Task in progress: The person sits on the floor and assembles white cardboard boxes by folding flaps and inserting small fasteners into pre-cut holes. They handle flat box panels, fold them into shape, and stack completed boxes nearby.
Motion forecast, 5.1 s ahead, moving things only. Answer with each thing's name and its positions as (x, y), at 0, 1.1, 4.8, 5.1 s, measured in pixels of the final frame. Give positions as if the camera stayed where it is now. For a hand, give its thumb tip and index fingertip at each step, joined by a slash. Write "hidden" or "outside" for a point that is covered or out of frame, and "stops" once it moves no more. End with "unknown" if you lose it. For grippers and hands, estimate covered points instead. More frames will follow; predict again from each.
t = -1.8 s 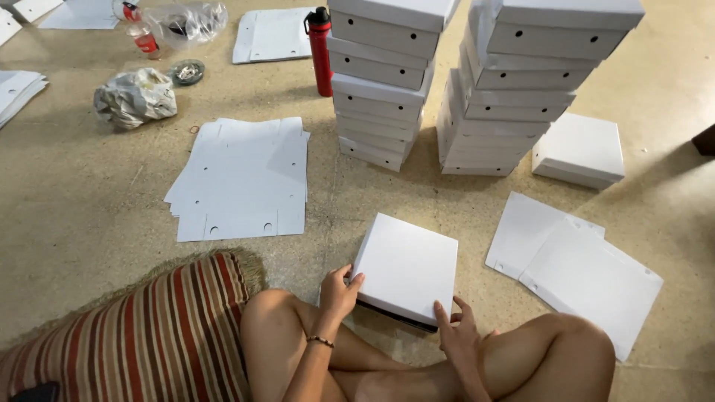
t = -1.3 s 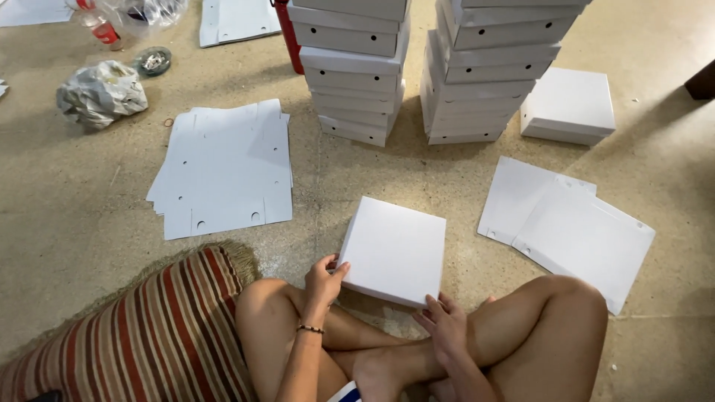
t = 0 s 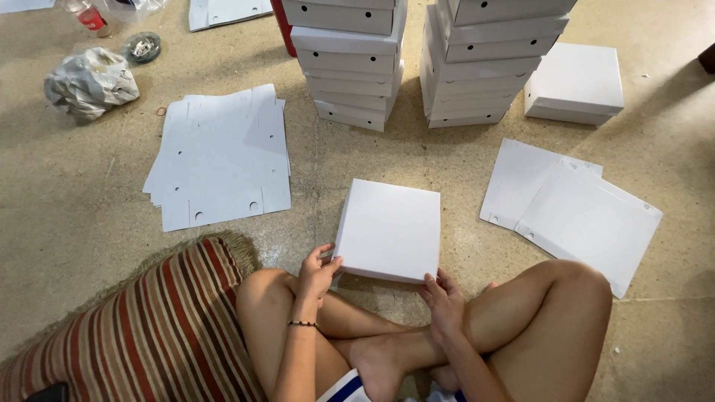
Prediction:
white cardboard box with lid: (389, 230) (394, 229) (608, 70) (608, 70)
white and grey cardboard lid panel: (589, 224) (589, 224) (442, 183) (378, 194)
left hand: (341, 258)/(334, 245) (366, 186)/(361, 173) (365, 235)/(378, 239) (363, 241)/(353, 244)
right hand: (429, 276)/(436, 268) (416, 208)/(437, 185) (416, 218)/(410, 209) (370, 252)/(367, 239)

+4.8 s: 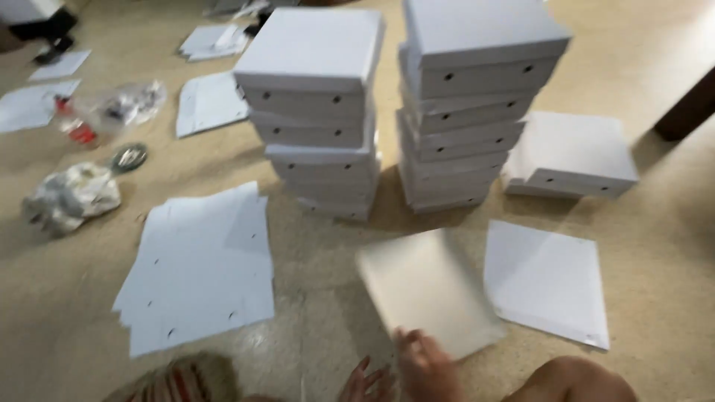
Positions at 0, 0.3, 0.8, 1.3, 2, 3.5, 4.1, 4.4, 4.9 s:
white and grey cardboard lid panel: (430, 294) (364, 298) (362, 297) (376, 297) (381, 288) (340, 333) (342, 338) (369, 316) (367, 322)
left hand: (353, 362)/(369, 360) (353, 360)/(342, 360) (355, 354)/(345, 347) (370, 378)/(370, 361) (374, 353)/(373, 341) (395, 376)/(391, 362) (401, 380)/(394, 392) (392, 389)/(390, 359) (385, 371)/(381, 384)
right hand: (407, 340)/(398, 329) (360, 378)/(357, 360) (377, 353)/(378, 363) (385, 362)/(384, 367) (387, 355)/(384, 359) (394, 352)/(395, 339) (399, 351)/(400, 345) (421, 331)/(425, 329) (421, 347)/(428, 345)

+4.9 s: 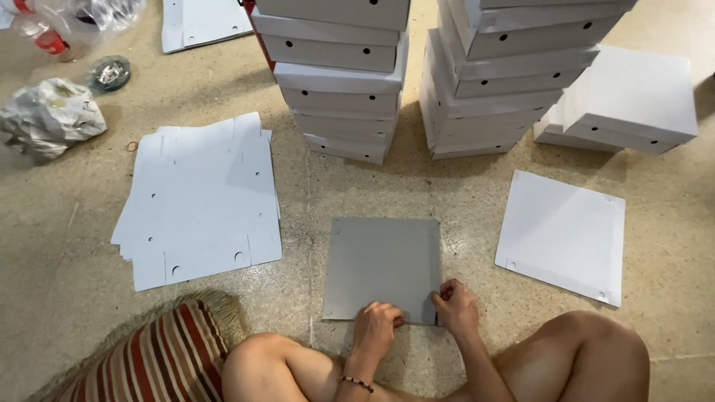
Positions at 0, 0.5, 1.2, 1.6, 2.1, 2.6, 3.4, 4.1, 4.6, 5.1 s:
white and grey cardboard lid panel: (382, 269) (381, 271) (383, 276) (384, 276) (391, 277) (395, 275) (382, 277) (386, 274) (385, 266) (377, 260)
left hand: (398, 317)/(393, 329) (409, 328)/(405, 325) (360, 294)/(321, 278) (359, 301)/(330, 272) (361, 296)/(340, 262) (366, 275)/(363, 234) (434, 326)/(445, 303) (419, 353)/(422, 342) (425, 320)/(424, 313) (424, 320)/(419, 303)
right hand: (435, 296)/(441, 294) (389, 259)/(391, 213) (396, 259)/(406, 231) (401, 257)/(410, 231) (404, 257)/(413, 230) (403, 257)/(414, 229) (401, 259)/(409, 234) (414, 256)/(414, 237) (440, 306)/(434, 313) (429, 310)/(427, 312)

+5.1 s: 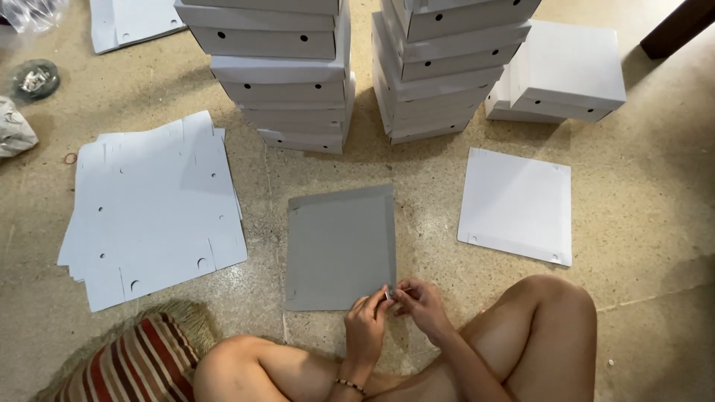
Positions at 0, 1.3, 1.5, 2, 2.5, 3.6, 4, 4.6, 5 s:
white and grey cardboard lid panel: (341, 250) (327, 263) (327, 267) (351, 291) (344, 285) (348, 294) (348, 294) (350, 293) (343, 272)
left hand: (390, 302)/(384, 286) (378, 304)/(384, 288) (382, 309)/(384, 296) (395, 316)/(391, 306) (403, 237)/(406, 240) (402, 255)/(400, 254) (404, 258)/(402, 257) (404, 264)/(405, 255) (411, 261)/(408, 253)
right hand: (395, 292)/(394, 295) (388, 298)/(377, 298) (394, 300)/(380, 308) (408, 263)/(409, 253) (413, 265)/(410, 256) (412, 255)/(406, 258) (408, 254)/(404, 257) (409, 254)/(405, 257) (415, 255)/(405, 254)

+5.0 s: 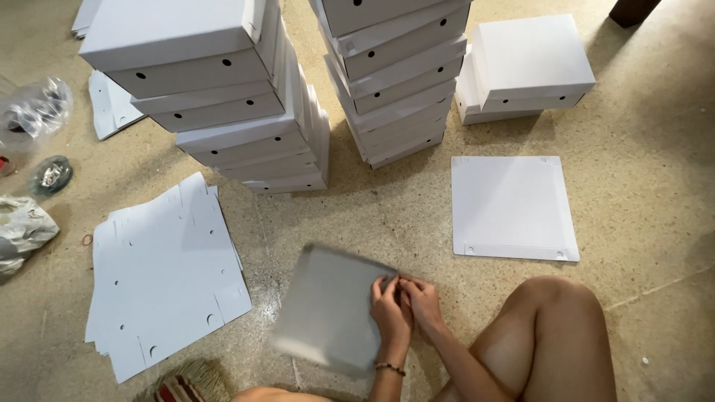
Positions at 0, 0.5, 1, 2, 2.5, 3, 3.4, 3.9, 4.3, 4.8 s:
white and grey cardboard lid panel: (335, 309) (349, 273) (327, 282) (325, 282) (318, 281) (316, 281) stops
left hand: (401, 287)/(398, 277) (355, 343)/(360, 345) (378, 339)/(370, 316) (378, 314)/(376, 305) (374, 311)/(371, 304) stops
right hand: (403, 280)/(394, 280) (418, 273)/(418, 274) (388, 298)/(392, 301) (386, 303)/(384, 308) (379, 304)/(383, 316) (377, 304)/(381, 317) (378, 305)/(381, 317) (374, 304)/(380, 315) (371, 303)/(371, 307) (373, 311)/(374, 314)

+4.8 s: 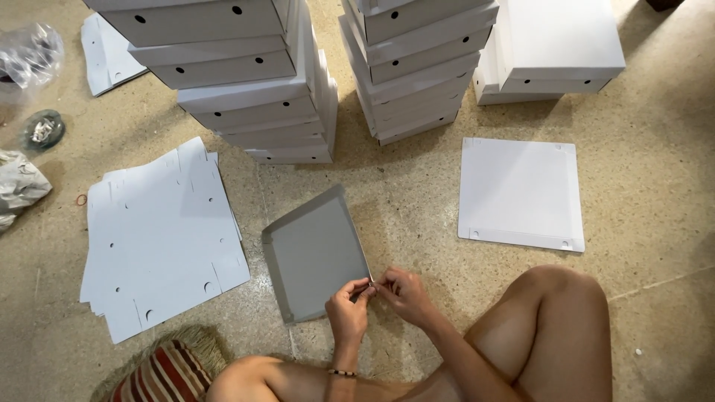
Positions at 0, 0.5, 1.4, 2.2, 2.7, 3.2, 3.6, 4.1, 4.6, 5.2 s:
white and grey cardboard lid panel: (315, 252) (323, 280) (362, 303) (365, 310) (364, 311) (361, 309) (357, 308) stops
left hand: (376, 289)/(370, 280) (375, 316)/(382, 293) (415, 336)/(416, 336) (401, 248)/(409, 245) (400, 253)/(399, 250) (393, 253)/(391, 243) (398, 261)/(391, 253) (400, 263)/(396, 260) (400, 269)/(396, 257) (400, 270)/(398, 259)
right hand: (376, 288)/(377, 291) (391, 301)/(385, 309) (405, 257)/(406, 255) (408, 263)/(408, 260) (409, 263)/(406, 261) (406, 263)/(406, 259) (401, 258)/(397, 257) stops

